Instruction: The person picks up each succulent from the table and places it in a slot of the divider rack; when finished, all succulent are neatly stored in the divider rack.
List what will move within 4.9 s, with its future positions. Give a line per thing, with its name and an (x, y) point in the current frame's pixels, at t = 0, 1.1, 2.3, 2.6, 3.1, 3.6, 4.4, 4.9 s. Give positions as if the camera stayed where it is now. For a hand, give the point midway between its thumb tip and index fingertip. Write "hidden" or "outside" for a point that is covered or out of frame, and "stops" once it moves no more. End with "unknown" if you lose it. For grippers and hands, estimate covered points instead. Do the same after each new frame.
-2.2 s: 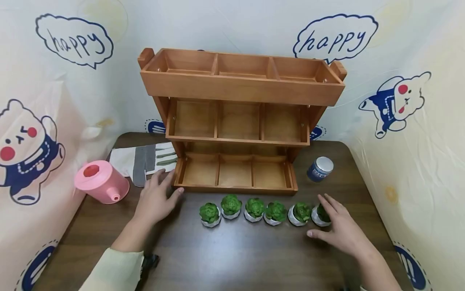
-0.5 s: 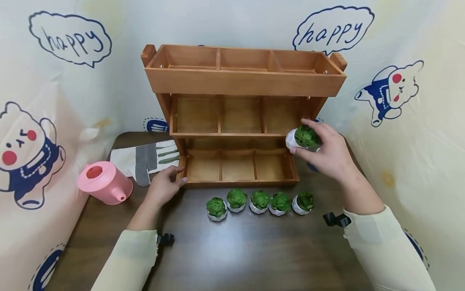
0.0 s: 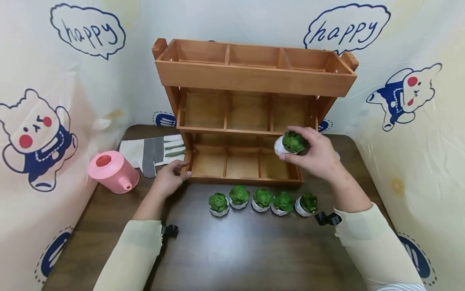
green succulent in white pot: (291, 145) (273, 166) stops
green succulent in white pot: (307, 205) (307, 205) (307, 205) (307, 205) (307, 205) (307, 205) (307, 203) (305, 193)
right hand: (279, 143) (263, 165) (269, 170) (277, 173) (289, 187) (294, 203) (300, 204) (298, 195)

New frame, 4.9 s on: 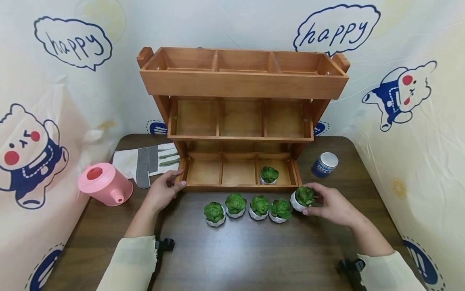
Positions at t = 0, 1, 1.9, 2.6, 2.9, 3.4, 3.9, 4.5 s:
green succulent in white pot: (302, 198) (281, 182) (260, 173) (239, 172) (234, 173) stops
right hand: (296, 201) (274, 185) (253, 175) (232, 175) (227, 174) (222, 176) (224, 177) (229, 172)

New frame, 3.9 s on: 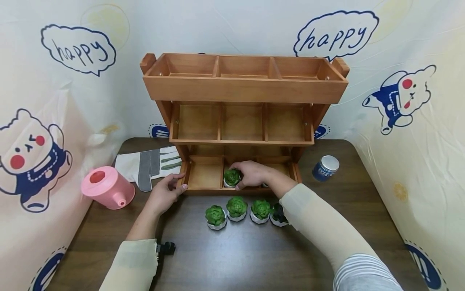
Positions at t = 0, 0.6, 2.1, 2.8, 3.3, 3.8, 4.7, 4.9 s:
right hand: (225, 180) (231, 175) (261, 183) (270, 199) (274, 211) (273, 213) (274, 211) (274, 210)

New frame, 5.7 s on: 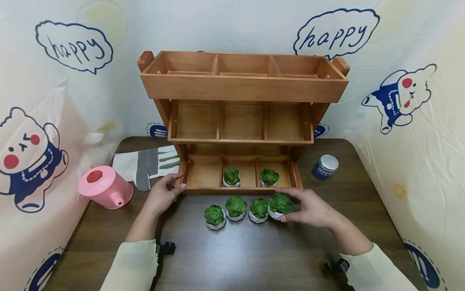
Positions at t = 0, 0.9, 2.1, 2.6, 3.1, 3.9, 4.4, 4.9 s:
green succulent in white pot: (280, 206) (264, 198) (236, 187) (226, 181) (216, 178) (202, 175) (195, 174) (190, 175)
right hand: (272, 204) (255, 197) (228, 186) (217, 181) (207, 178) (192, 175) (186, 174) (181, 175)

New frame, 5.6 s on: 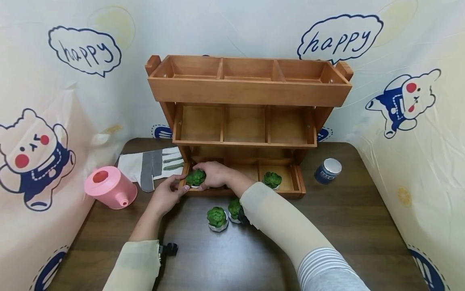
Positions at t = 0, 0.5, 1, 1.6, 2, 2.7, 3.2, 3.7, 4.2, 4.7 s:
right hand: (188, 178) (193, 177) (201, 174) (214, 175) (221, 177) (237, 188) (246, 201) (250, 210) (254, 212) (256, 216)

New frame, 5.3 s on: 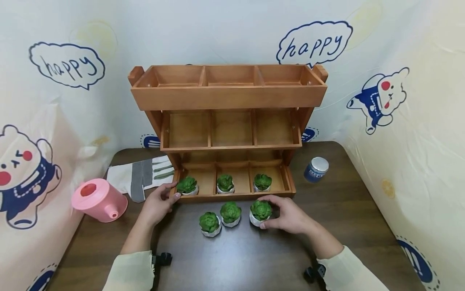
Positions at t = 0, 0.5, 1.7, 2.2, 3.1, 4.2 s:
green succulent in white pot: (260, 213) (262, 203) (264, 180) (270, 162) (272, 133) (268, 134)
right hand: (252, 214) (254, 204) (257, 180) (263, 163) (264, 134) (260, 134)

